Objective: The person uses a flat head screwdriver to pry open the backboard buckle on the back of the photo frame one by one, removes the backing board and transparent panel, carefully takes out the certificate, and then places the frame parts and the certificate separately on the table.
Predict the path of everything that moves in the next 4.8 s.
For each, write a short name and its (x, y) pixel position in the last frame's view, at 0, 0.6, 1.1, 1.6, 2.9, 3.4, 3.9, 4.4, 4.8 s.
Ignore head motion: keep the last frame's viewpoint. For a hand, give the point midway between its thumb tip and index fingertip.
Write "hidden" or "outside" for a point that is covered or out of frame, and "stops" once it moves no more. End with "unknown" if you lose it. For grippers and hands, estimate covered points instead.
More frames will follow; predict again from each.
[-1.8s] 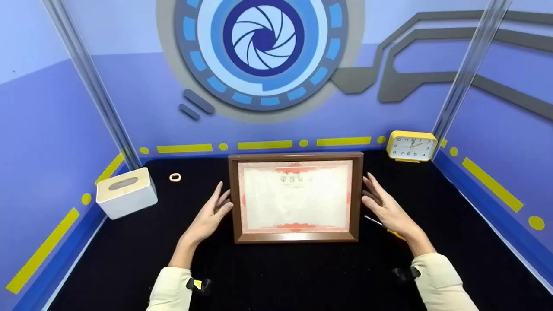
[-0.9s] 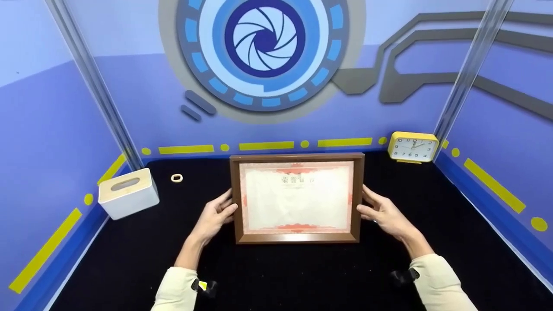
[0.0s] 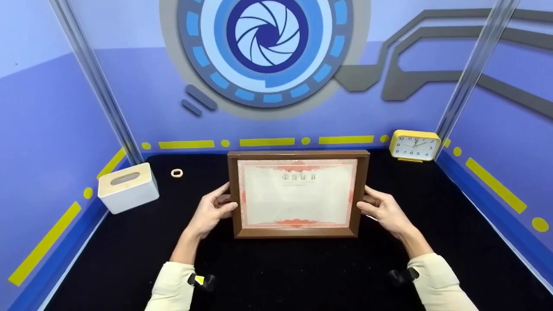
brown wooden certificate frame: (298, 195) (298, 196) (295, 205) (294, 210) (294, 220) stops
left hand: (238, 196) (243, 207) (238, 205) (243, 211) (250, 226) stops
right hand: (359, 196) (356, 204) (353, 204) (349, 210) (343, 226) (342, 226) (343, 225) (360, 215) (386, 219)

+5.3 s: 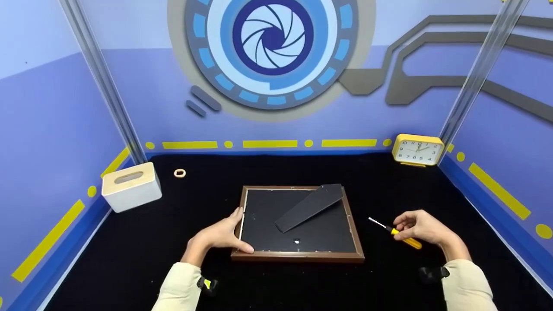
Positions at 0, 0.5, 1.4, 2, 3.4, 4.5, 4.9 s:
yellow-handled flat head screwdriver: (397, 233) (398, 221) (391, 208) (389, 206) (315, 207) (274, 208) (271, 209)
right hand: (397, 234) (397, 223) (392, 212) (390, 210) (317, 209) (276, 210) (273, 212)

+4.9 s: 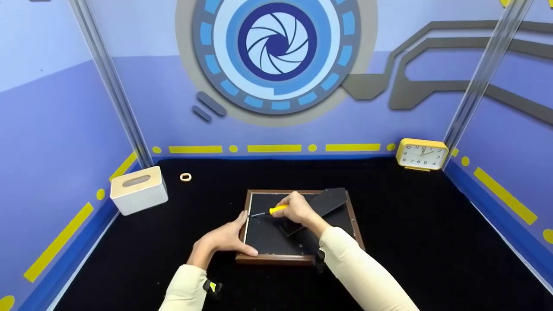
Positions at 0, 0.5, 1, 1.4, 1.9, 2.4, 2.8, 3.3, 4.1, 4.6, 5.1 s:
yellow-handled flat head screwdriver: (275, 210) (274, 211) (270, 208) (261, 203) (259, 204) (257, 204) (290, 197) (353, 195) (381, 201) (370, 212) (360, 217)
right hand: (277, 216) (277, 216) (273, 214) (266, 209) (249, 203) (264, 205) (293, 202) (353, 200) (374, 203) (357, 218) (351, 226)

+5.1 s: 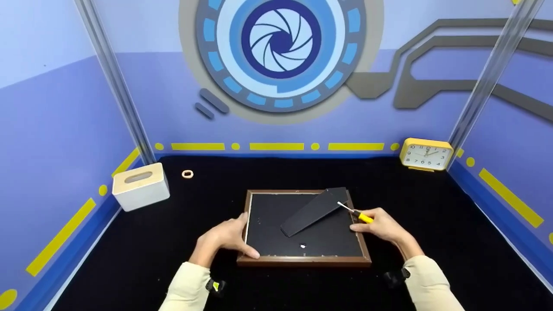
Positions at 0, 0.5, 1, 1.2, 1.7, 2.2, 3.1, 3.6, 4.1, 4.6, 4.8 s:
brown wooden certificate frame: (302, 225) (303, 229) (300, 229) (298, 231) (294, 236) (298, 236) (307, 234) stops
yellow-handled flat head screwdriver: (362, 217) (362, 228) (358, 232) (366, 223) (358, 214) (344, 222) (349, 217) (350, 218) (352, 214) (351, 207) (350, 209)
left hand: (256, 236) (252, 208) (252, 207) (249, 217) (244, 241) (260, 246) (268, 256) (267, 257) (264, 244) (267, 235) (270, 234)
right hand: (353, 226) (356, 237) (355, 241) (358, 233) (353, 222) (342, 227) (344, 220) (344, 221) (347, 218) (352, 213) (352, 215)

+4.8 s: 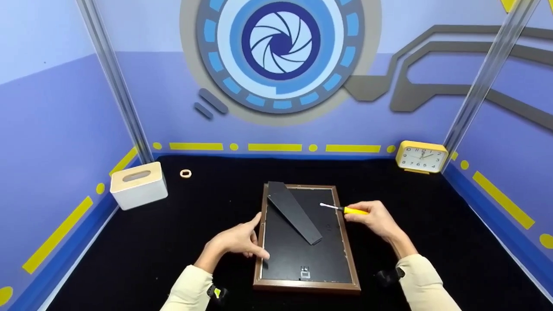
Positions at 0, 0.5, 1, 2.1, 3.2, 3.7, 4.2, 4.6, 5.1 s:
yellow-handled flat head screwdriver: (347, 210) (343, 211) (322, 208) (293, 216) (290, 215) (284, 211) hidden hidden hidden
right hand: (349, 216) (345, 216) (324, 215) (295, 223) (293, 222) (288, 215) (275, 206) (263, 206) (268, 207)

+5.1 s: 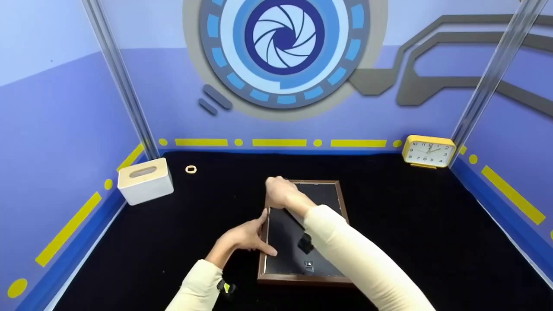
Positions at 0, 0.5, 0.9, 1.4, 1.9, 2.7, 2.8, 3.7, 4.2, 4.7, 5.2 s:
yellow-handled flat head screwdriver: hidden (295, 212) (321, 204) (347, 252) (354, 267) (365, 244) (361, 251) (364, 219) (358, 205) stops
left hand: (275, 231) (274, 231) (274, 231) (275, 231) (274, 230) (266, 199) (267, 192) (263, 223) (256, 239) (258, 231) (258, 234)
right hand: (273, 202) (305, 215) (319, 206) (347, 254) (351, 261) (360, 241) (355, 246) (365, 225) (356, 213) stops

